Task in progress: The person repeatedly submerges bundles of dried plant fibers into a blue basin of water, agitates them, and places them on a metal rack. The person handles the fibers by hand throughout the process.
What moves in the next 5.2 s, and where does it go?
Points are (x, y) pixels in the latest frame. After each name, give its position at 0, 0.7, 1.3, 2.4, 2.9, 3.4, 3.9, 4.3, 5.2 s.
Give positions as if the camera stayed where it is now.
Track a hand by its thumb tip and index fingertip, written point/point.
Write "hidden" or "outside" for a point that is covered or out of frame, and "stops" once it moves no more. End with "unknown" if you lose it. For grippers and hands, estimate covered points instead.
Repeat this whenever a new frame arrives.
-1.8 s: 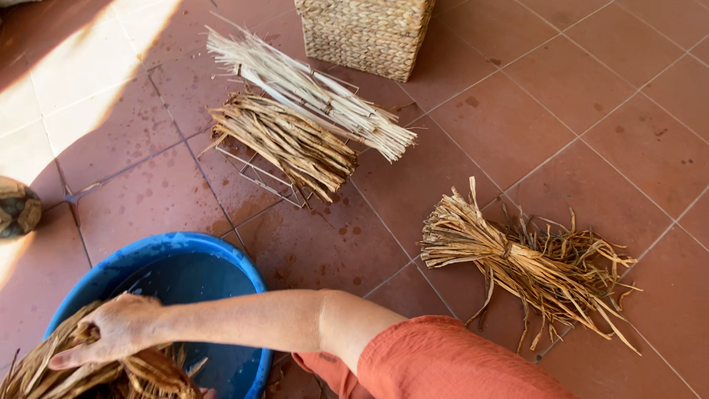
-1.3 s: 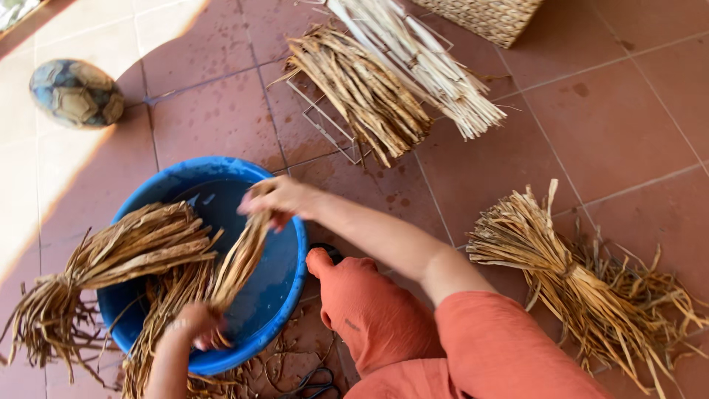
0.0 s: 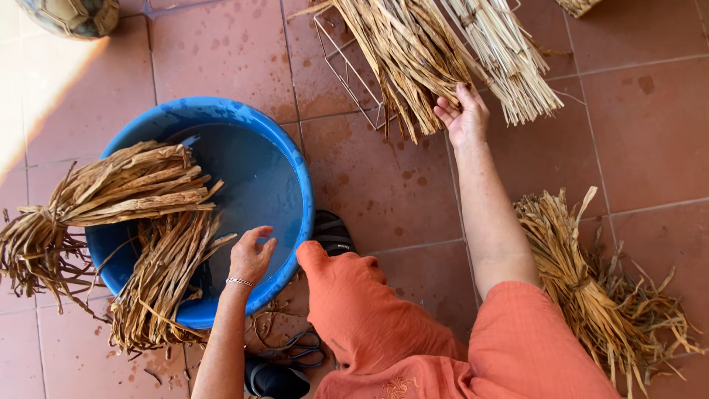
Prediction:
bunch of long tan fiber strands: hidden hidden hidden (228, 274) (231, 272) (234, 259) (246, 243) (261, 197) (276, 174)
left hand: (274, 241)/(269, 230) (259, 261)/(255, 254) (195, 239)/(181, 228) (239, 210)/(241, 209) (263, 231)/(259, 229) (249, 207)/(254, 204) (257, 194)/(260, 200) (260, 208)/(261, 212) (258, 271)/(255, 267)
right hand: (461, 85)/(459, 86) (417, 90)/(422, 86) (238, 212)/(240, 206) (245, 194)/(249, 199) (260, 220)/(255, 218) (240, 196)/(239, 201) (244, 159)/(243, 173) (246, 108)/(244, 122) (281, 56)/(286, 69)

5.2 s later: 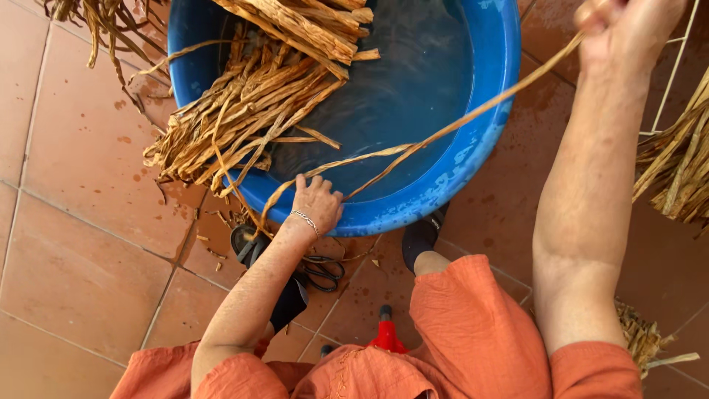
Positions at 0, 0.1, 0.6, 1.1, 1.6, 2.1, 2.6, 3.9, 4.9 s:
bunch of long tan fiber strands: (454, 126) (466, 142) (433, 153) (412, 153) (424, 111) (459, 93) (477, 82) (409, 141) (465, 84)
left hand: (338, 201)/(337, 193) (346, 183)/(344, 178) (392, 108)/(393, 113) (411, 97)/(417, 110) (415, 115)/(420, 130) (400, 162)/(397, 169) (336, 186)/(341, 175) (404, 116)/(399, 115) (334, 186)/(340, 175)
right hand: outside/(621, 2) (572, 2)/(577, 32) (421, 83)/(427, 80) (413, 86)/(401, 90) (442, 46)/(429, 56) outside outside (406, 100)/(402, 103) outside

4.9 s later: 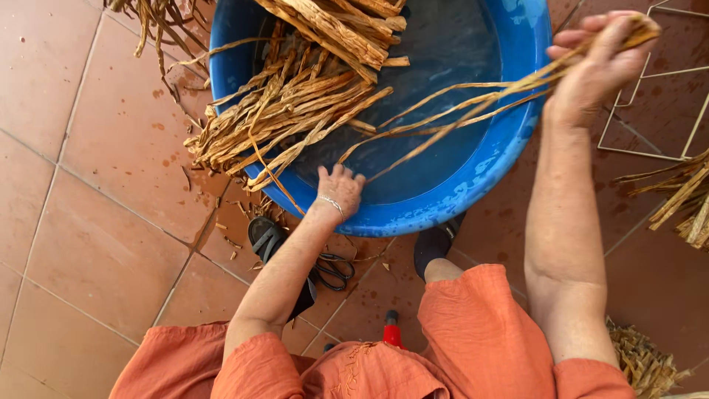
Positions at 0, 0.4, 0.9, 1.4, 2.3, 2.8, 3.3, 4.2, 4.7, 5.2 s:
bunch of long tan fiber strands: (493, 100) (401, 133) (432, 146) (431, 127) (467, 94) (512, 85) (519, 80) (431, 133) (423, 141) (447, 122)
left hand: (353, 189)/(360, 178) (366, 111)/(363, 105) (422, 119)/(424, 118) (431, 117)/(425, 125) (407, 178)/(401, 181) (392, 203)/(386, 206) (359, 177)/(361, 175) (355, 128)/(353, 127) (410, 113)/(411, 114) (435, 134)/(430, 139)
right hand: (628, 18)/(610, 19) (395, 111)/(398, 110) (424, 101)/(419, 99) (438, 83)/(430, 91) outside outside outside (408, 100)/(413, 97) (416, 108)/(411, 105) (468, 68)/(456, 78)

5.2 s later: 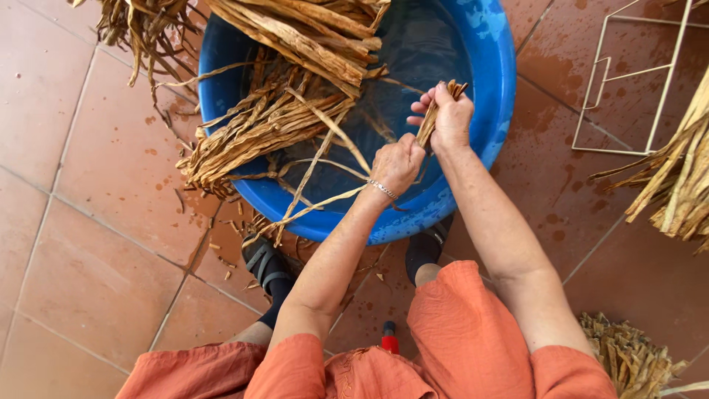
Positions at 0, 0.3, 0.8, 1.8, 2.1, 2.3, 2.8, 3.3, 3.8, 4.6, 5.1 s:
bunch of long tan fiber strands: (425, 131) (444, 130) (464, 112) (405, 163) (409, 159) (407, 157) (408, 155) (430, 120) (449, 105) (445, 113) (451, 135)
left hand: (415, 143)/(411, 148) (410, 180)/(405, 182) (368, 208)/(362, 210) (351, 160)/(351, 157) (369, 153)/(370, 146) (375, 153)/(378, 138) (388, 138)/(389, 133) (417, 135)/(420, 143) (403, 181)/(400, 186) (321, 156)/(321, 153) (312, 131)/(307, 124)
right hand: (440, 80)/(430, 90) (495, 40)/(487, 53) outside/(548, 19) (384, 118)/(379, 126) (392, 114)/(388, 114) (391, 121)/(384, 118) (387, 125)/(381, 124) (447, 57)/(435, 71) outside/(535, 14) (392, 119)/(389, 111) (389, 124)/(385, 116)

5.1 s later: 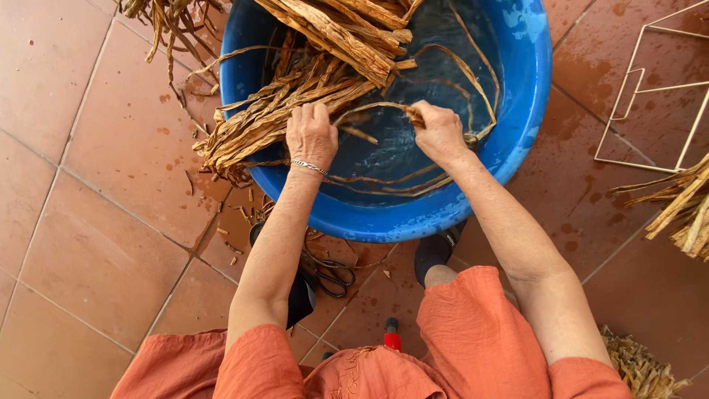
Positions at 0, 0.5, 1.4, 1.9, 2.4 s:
bunch of long tan fiber strands: (471, 137) (428, 157) (466, 122) (502, 101) (467, 136)
left hand: (330, 123)/(325, 116) (405, 138)/(408, 128) (407, 178)/(401, 182) (377, 188)/(375, 188) (350, 164)/(349, 164)
right hand: (409, 122)/(405, 113) (420, 111)/(414, 106) (552, 30)/(538, 38) outside (410, 159)/(395, 154)

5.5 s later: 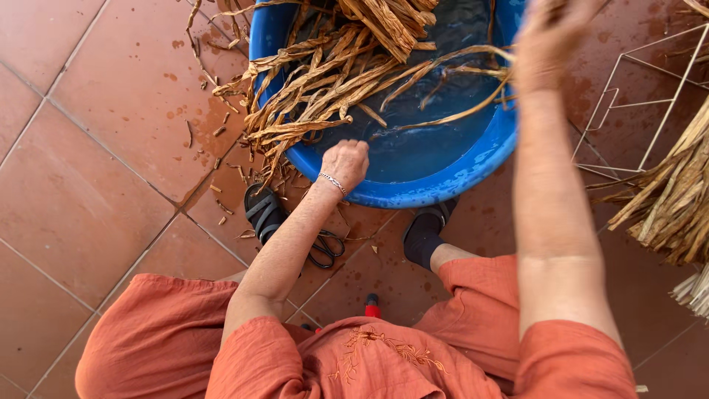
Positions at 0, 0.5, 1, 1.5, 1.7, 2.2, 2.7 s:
bunch of long tan fiber strands: (498, 75) (457, 146) (392, 144) (410, 134) (420, 127) (410, 135) (424, 110)
left hand: (364, 151)/(362, 146) (339, 121)/(338, 116) (360, 151)/(355, 146) (383, 146)/(361, 119) (376, 111)/(353, 89) (396, 100)/(402, 86) (410, 103)/(403, 102)
right hand: (508, 8)/(506, 10) (380, 140)/(380, 129) (407, 99)/(401, 87) (415, 92)/(419, 85) (418, 85)/(420, 78) (407, 101)/(396, 95) (420, 69)/(411, 74)

